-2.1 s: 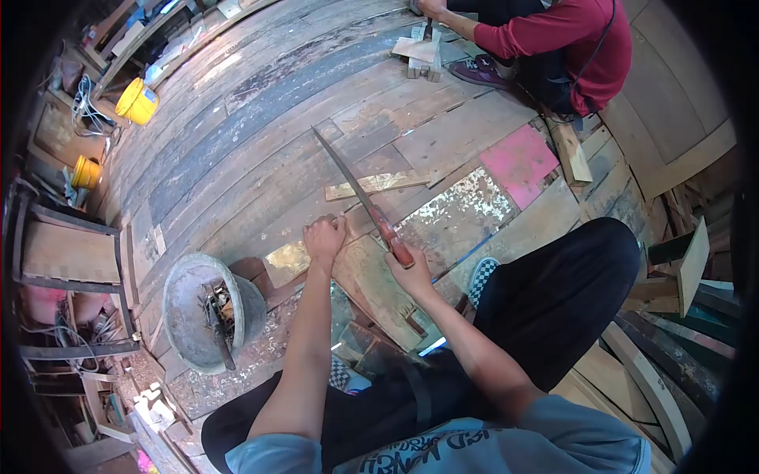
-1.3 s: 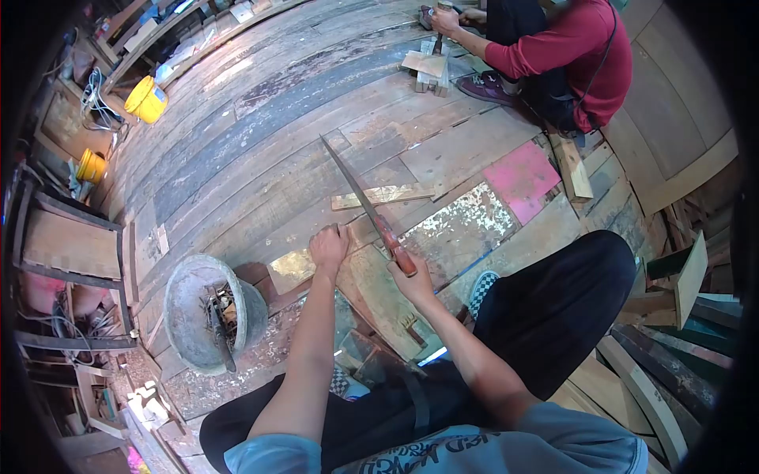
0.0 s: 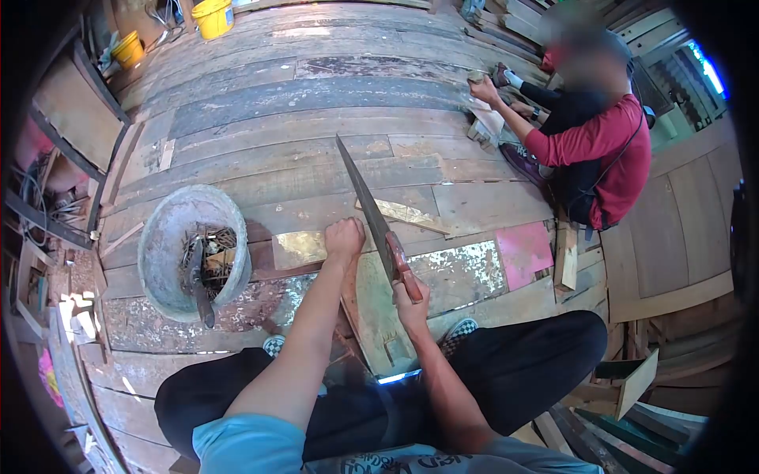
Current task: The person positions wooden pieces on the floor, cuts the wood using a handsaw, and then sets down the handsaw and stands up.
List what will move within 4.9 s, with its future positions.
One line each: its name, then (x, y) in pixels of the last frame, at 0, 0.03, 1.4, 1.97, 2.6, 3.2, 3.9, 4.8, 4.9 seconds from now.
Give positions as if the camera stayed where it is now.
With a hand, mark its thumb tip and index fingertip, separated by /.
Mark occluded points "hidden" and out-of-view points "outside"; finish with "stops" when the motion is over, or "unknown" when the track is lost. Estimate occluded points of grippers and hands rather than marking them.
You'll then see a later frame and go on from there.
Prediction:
right hand: (395, 283)/(396, 286) (395, 283)/(396, 286) (382, 293)/(386, 295) (375, 299)/(380, 295) (395, 295)/(396, 300) (383, 308)/(387, 311) (387, 303)/(390, 305) (398, 296)/(397, 298) (401, 309)/(402, 312)

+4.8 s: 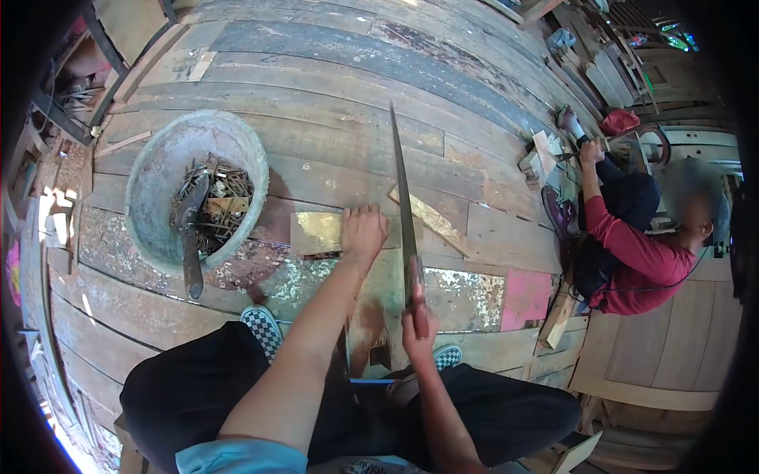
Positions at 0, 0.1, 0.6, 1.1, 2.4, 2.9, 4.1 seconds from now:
handsaw with red-brown handle: (408, 231) (409, 243) (422, 232) (419, 230) (418, 259) (418, 255) (407, 205)
short yellowish wood block: (333, 232) (334, 230) (338, 226) (339, 228) (340, 228) (341, 217) (346, 213)
right hand: (409, 313)/(406, 314) (406, 326)/(406, 330) (425, 309)/(424, 320) (412, 306)/(412, 309) (411, 349)/(411, 349) (415, 333)/(414, 325) (415, 267)/(415, 275)

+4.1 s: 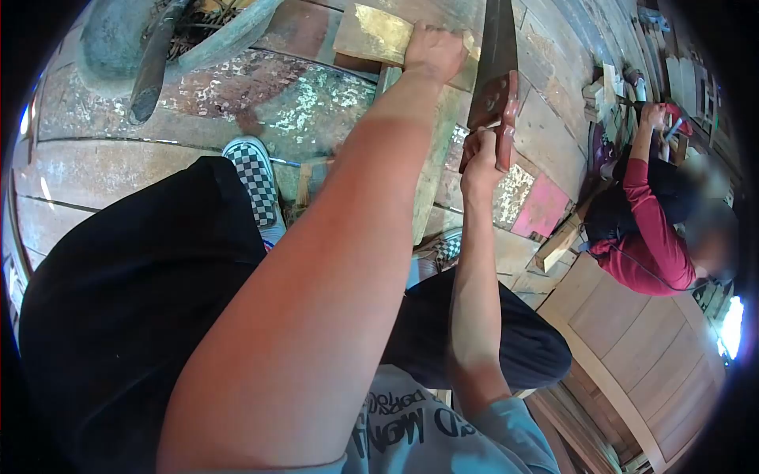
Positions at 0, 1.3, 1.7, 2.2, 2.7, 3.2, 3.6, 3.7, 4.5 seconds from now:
handsaw with red-brown handle: (498, 53) (494, 63) (492, 74) (494, 82) (499, 112) (487, 115) (491, 119) (494, 121) (505, 132)
left hand: (459, 50)/(449, 44) (459, 50)/(448, 45) (453, 51)/(448, 51) (462, 51)/(449, 47) (460, 51)/(447, 44) (461, 66)/(448, 63) unknown
right hand: (483, 129)/(480, 138) (475, 145)/(472, 146) (468, 158)/(471, 155) (459, 181)/(460, 181) (457, 194)/(471, 183) (455, 183)/(454, 180) unknown

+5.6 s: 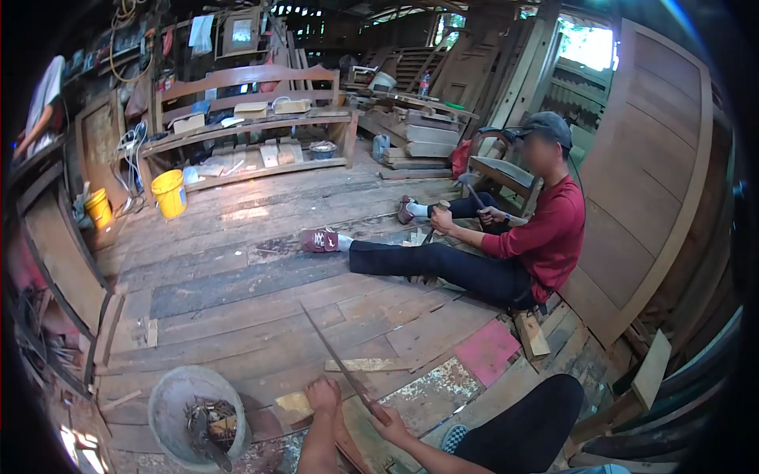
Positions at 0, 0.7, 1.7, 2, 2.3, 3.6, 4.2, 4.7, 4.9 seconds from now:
handsaw with red-brown handle: (346, 371) (361, 403) (354, 385) (338, 382) (339, 390) (312, 325) (298, 319) (298, 319) hidden
short yellowish wood block: (301, 403) (300, 403) (301, 407) (302, 414) (300, 421) (305, 411) (305, 411) hidden hidden
left hand: (330, 380)/(325, 382) (330, 381)/(324, 382) (330, 383)/(325, 384) (328, 387)/(323, 387) (318, 402)/(311, 398) (296, 443)/(283, 432) (127, 365)/(134, 377) (151, 175)/(156, 192) (197, 163)/(195, 181)
right hand: (371, 421)/(375, 418) (376, 439)/(380, 429) (378, 432)/(384, 432) (371, 438)/(377, 431) (370, 444)/(371, 435) (403, 420)/(402, 415) (593, 392)/(590, 396) (574, 397)/(571, 404) (475, 160)/(476, 166)

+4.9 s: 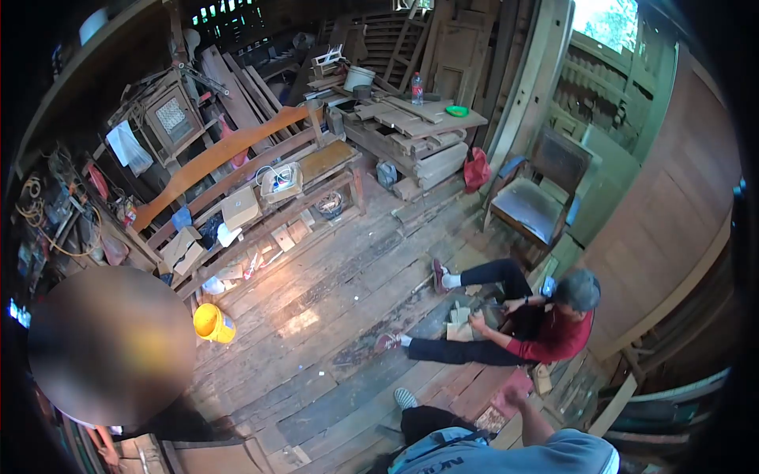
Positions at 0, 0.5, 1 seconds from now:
left hand: (328, 439)/(331, 440) (312, 390)/(314, 396) (248, 285)/(245, 292)
right hand: (510, 387)/(511, 383) (451, 309)/(454, 307) (433, 336)/(434, 341)

